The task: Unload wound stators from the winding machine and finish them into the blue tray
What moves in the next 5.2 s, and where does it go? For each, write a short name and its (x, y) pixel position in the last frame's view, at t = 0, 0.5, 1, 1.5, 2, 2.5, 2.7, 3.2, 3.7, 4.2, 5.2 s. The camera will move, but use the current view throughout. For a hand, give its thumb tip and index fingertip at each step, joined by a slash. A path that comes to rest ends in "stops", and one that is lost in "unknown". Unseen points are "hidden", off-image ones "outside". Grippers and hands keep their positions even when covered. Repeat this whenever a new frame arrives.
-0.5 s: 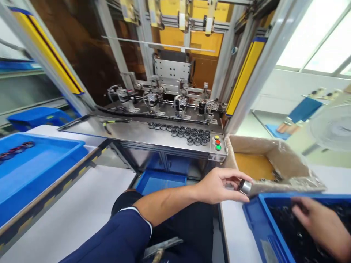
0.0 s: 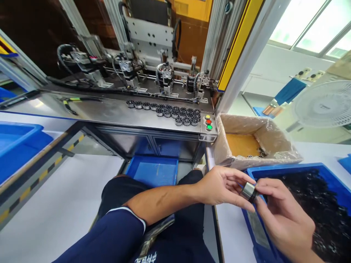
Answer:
silver metal stator core: (248, 190) (239, 186) (230, 186) (235, 188) (224, 181) (231, 184) (234, 191) (232, 190) (233, 192) (233, 194) (229, 191)
black plastic end cap: (254, 196) (245, 190) (234, 192) (238, 193) (219, 182) (226, 182) (229, 189) (227, 188) (228, 191) (227, 192) (224, 189)
black plastic end cap: hidden hidden hidden hidden hidden (251, 191) (241, 197) (237, 194) (239, 196) (238, 197) (234, 195)
left hand: (254, 229)/(254, 187) (246, 219)/(244, 183) (238, 209)/(236, 183) (241, 199)/(246, 185) (240, 199)/(238, 180) (241, 207)/(240, 180) (241, 220)/(244, 187) (238, 224)/(239, 185) (238, 227)/(241, 188) (236, 230)/(240, 190) (233, 219)/(238, 190)
right hand: (257, 196)/(257, 192) (246, 195)/(246, 186) (239, 199)/(239, 187) (246, 191)/(246, 176) (287, 176)/(294, 187) (253, 190)/(253, 188) (236, 201)/(238, 206) (242, 196)/(238, 189) (241, 200)/(241, 185) (247, 211)/(241, 196) (238, 203)/(236, 190)

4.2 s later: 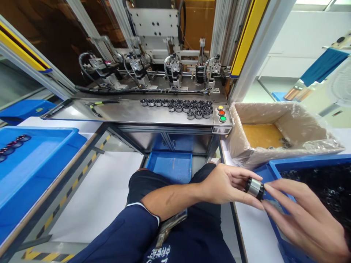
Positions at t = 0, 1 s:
left hand: (262, 225)/(262, 184) (257, 214)/(260, 183)
right hand: (272, 206)/(265, 190) (260, 197)/(259, 184)

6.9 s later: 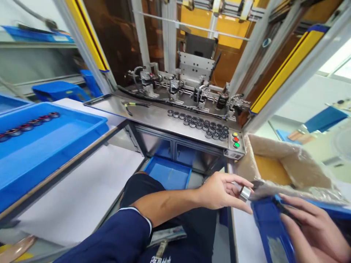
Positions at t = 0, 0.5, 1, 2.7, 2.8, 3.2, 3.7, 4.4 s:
silver metal stator core: (245, 194) (260, 212) (257, 212) (257, 202) (260, 207) (261, 212) (259, 211) (261, 217)
black plastic end cap: hidden (266, 218) (263, 216) (251, 199) (254, 204) (255, 209) (253, 208) (255, 213)
left hand: (254, 226)/(254, 189) (271, 251)/(269, 210) (266, 248)/(265, 208) (268, 225)/(267, 199) (270, 236)/(270, 204) (273, 248)/(270, 209) (270, 246)/(268, 207) (269, 250)/(271, 212)

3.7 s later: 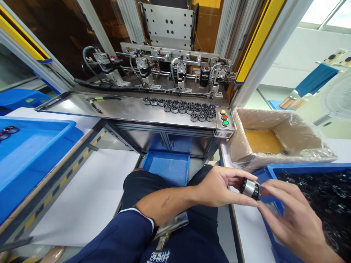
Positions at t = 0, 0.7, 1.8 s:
left hand: (260, 223)/(259, 181) (260, 227)/(262, 185) (243, 202)/(250, 191)
right hand: (260, 196)/(259, 192) (263, 200)/(258, 189) (282, 178)/(281, 169)

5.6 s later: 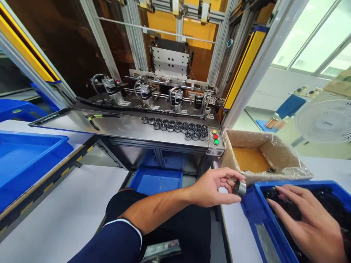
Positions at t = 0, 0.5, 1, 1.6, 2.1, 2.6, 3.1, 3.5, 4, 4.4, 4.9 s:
silver metal stator core: (240, 188) (247, 210) (243, 209) (240, 210) (239, 203) (239, 193) (239, 198) (242, 207) (242, 208) stops
black plastic end cap: (273, 194) (254, 215) (249, 214) (246, 216) (243, 209) (234, 195) (234, 197) (237, 204) (237, 205) stops
black plastic end cap: hidden hidden hidden hidden hidden hidden (251, 206) (249, 210) (248, 212) stops
left hand: (245, 206)/(246, 184) (253, 247)/(254, 202) (249, 247)/(251, 202) (243, 236)/(247, 202) (244, 215)/(251, 200) (248, 206)/(245, 193) (247, 216)/(249, 191) (253, 236)/(251, 195) (252, 241)/(252, 201) (251, 245)/(253, 203) (250, 247)/(253, 204)
right hand: (274, 203)/(276, 190) (255, 222)/(253, 205) (254, 221)/(253, 206) (249, 220)/(247, 207) (242, 211)/(249, 195) (286, 193)/(286, 199) (249, 214)/(250, 215) (250, 215)/(251, 210) (251, 217)/(248, 205) (253, 220)/(248, 204) (253, 221)/(249, 208)

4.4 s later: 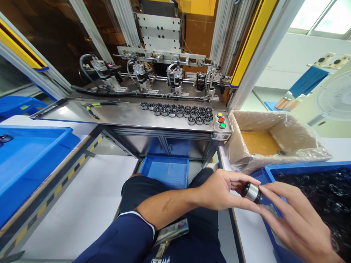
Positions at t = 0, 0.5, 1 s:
left hand: (262, 227)/(263, 186) (262, 230)/(263, 187) (262, 220)/(264, 183)

